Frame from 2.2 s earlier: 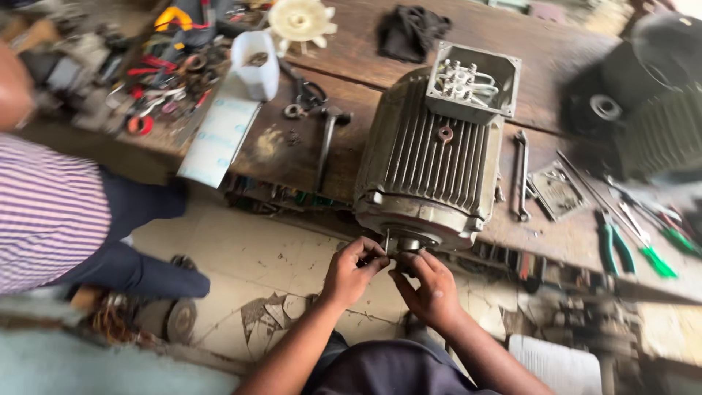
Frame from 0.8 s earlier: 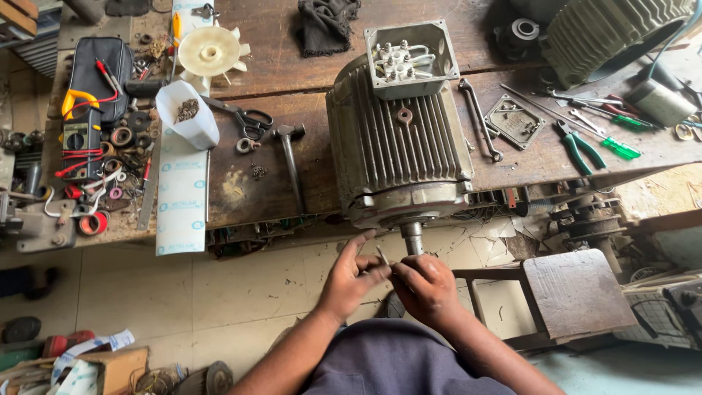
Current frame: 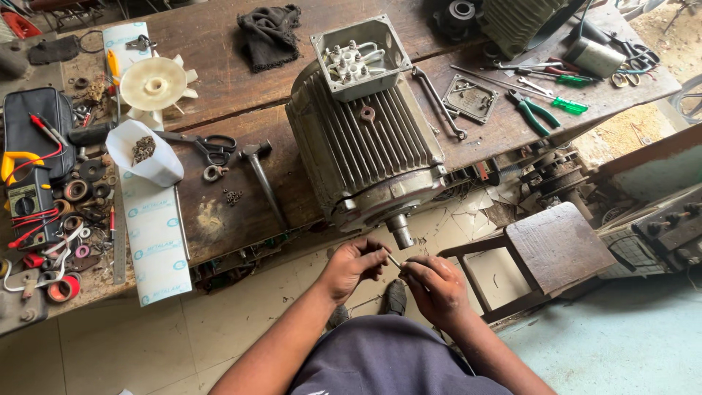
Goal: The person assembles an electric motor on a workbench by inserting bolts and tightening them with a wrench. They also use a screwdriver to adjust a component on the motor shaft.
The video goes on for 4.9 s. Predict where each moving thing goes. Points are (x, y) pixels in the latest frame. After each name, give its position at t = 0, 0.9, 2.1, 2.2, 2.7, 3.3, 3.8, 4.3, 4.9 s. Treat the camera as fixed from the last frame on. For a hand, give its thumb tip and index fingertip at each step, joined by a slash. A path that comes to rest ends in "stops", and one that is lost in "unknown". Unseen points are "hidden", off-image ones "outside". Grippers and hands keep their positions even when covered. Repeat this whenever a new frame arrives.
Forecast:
long thin steel bolt: (394, 261) (386, 234) (375, 226) (376, 223) hidden hidden hidden hidden hidden
left hand: (379, 253)/(385, 252) (385, 239)/(393, 240) (375, 232)/(382, 236) (373, 231)/(380, 236) (356, 241)/(361, 241) (344, 224)/(328, 214) stops
right hand: (405, 274)/(406, 264) (393, 256)/(394, 245) (382, 241)/(382, 229) (380, 235)/(380, 223) (374, 224)/(378, 221) (375, 223)/(383, 221) (372, 226)/(383, 216) stops

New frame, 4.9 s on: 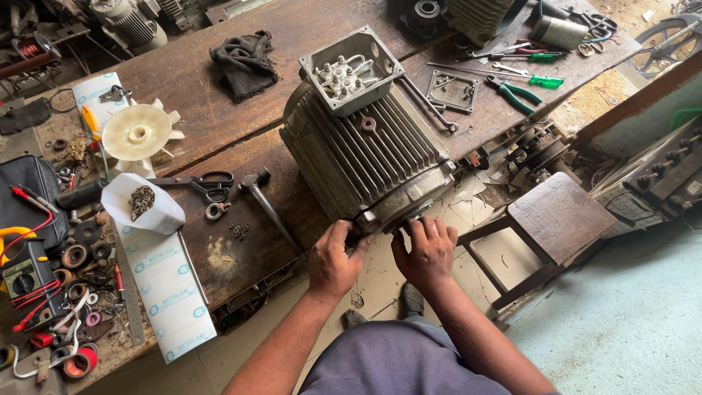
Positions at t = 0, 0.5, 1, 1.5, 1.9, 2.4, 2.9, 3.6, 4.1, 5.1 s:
dark green-handled nut driver: (533, 57) (533, 57) (533, 57) (533, 57) (533, 57) (533, 57) (533, 57) (533, 57) (533, 57) (559, 74)
left hand: (372, 237)/(354, 230) (371, 237)/(354, 229) (371, 236)/(354, 229) (373, 233)/(358, 228) (375, 231)/(359, 226) (379, 231)/(362, 225) (379, 230)/(361, 224) (400, 255)/(395, 251) (365, 265)/(366, 266) (395, 238)/(392, 242)
right hand: (398, 234)/(407, 223) (399, 232)/(405, 228) (399, 228)/(408, 226) (403, 228)/(409, 227) (403, 227)/(412, 225) (405, 226)/(413, 224) (406, 229)/(414, 224) (404, 233)/(411, 233) (532, 94)/(544, 73) (551, 91)/(550, 89)

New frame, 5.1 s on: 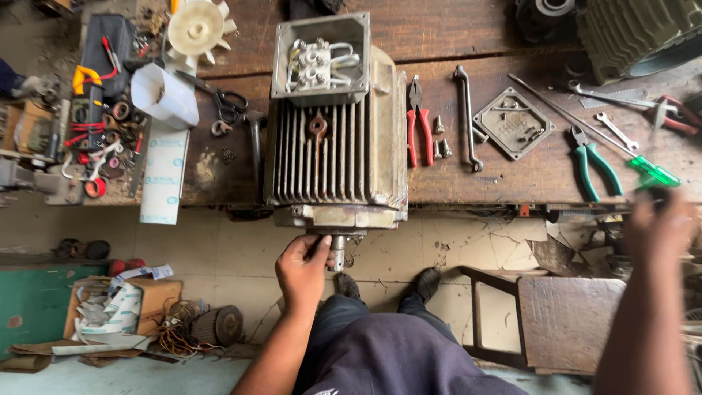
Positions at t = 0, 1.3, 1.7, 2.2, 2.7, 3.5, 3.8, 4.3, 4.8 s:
dark green-handled nut driver: (656, 176) (364, 239) (370, 254) (397, 249) (398, 247) (357, 246) (378, 247) (345, 289) (336, 291)
left hand: (328, 240)/(325, 243) (279, 241)/(267, 220) (299, 241)/(294, 216) (303, 237)/(311, 223) (295, 234)/(287, 227) (292, 229)/(294, 221) (290, 236)/(291, 229) (303, 290)/(328, 269) (305, 289)/(327, 269)
right hand: (636, 190)/(640, 186) (372, 244)/(382, 242) (378, 246)/(387, 245) (388, 250)/(392, 251) (387, 250)/(387, 251) (375, 252)/(381, 254) (379, 264)/(395, 261) (368, 332)/(380, 315) (365, 329)/(370, 313)

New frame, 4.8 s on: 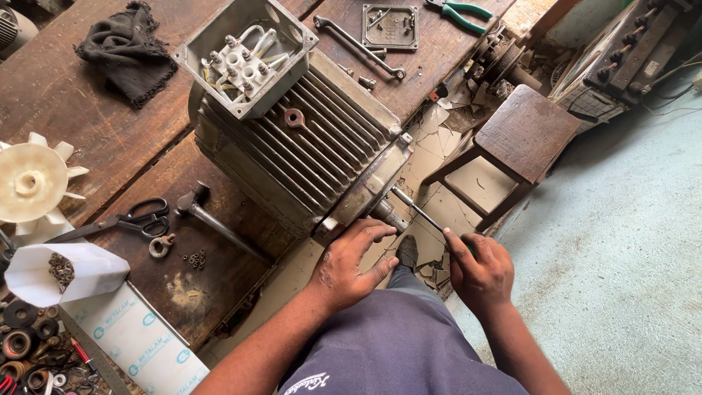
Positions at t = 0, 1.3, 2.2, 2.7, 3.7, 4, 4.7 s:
dark green-handled nut driver: (430, 222) outside outside stops
left hand: (394, 261)/(392, 230) (350, 221)/(341, 205) (358, 253)/(352, 252) (374, 228)/(366, 224) (309, 211)/(293, 204) (308, 211)/(292, 204) (316, 213)/(292, 204)
right hand: (452, 247)/(447, 229) (515, 25)/(522, 5) (405, 240)/(396, 234) (380, 230)/(371, 227) (309, 214)/(292, 206) (305, 211)/(287, 199) (273, 175)/(268, 156)

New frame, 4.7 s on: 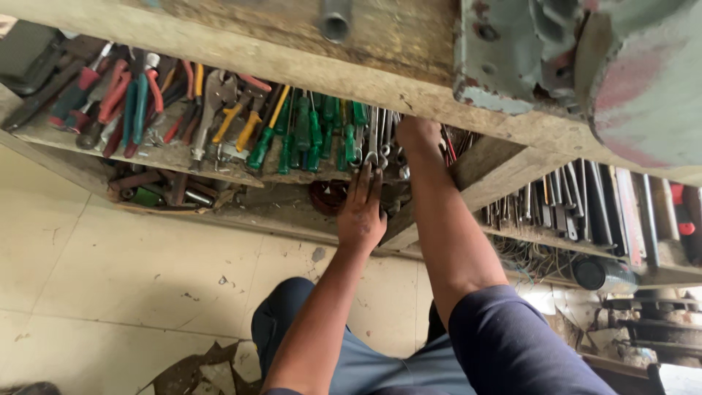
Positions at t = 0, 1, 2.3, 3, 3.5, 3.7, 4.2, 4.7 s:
left hand: (383, 200)/(384, 150) (381, 196)/(373, 140) unknown
right hand: (398, 111)/(414, 96) (407, 122)/(421, 114) outside outside outside outside outside outside

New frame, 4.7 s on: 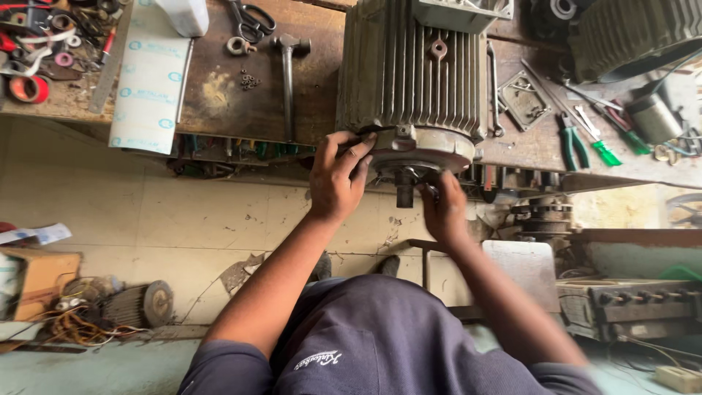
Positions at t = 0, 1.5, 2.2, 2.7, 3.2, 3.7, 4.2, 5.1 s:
left hand: (367, 155)/(371, 134) (367, 155)/(368, 134) (375, 151)/(382, 132) (381, 152)/(382, 131) (415, 172)/(384, 133) stops
right hand: (424, 182)/(427, 179) (419, 178)/(424, 175) (418, 170)/(423, 169) (415, 162)/(417, 162) (428, 160)/(415, 155) (415, 191)/(420, 185) (446, 173)/(437, 167) (433, 177)/(431, 167)

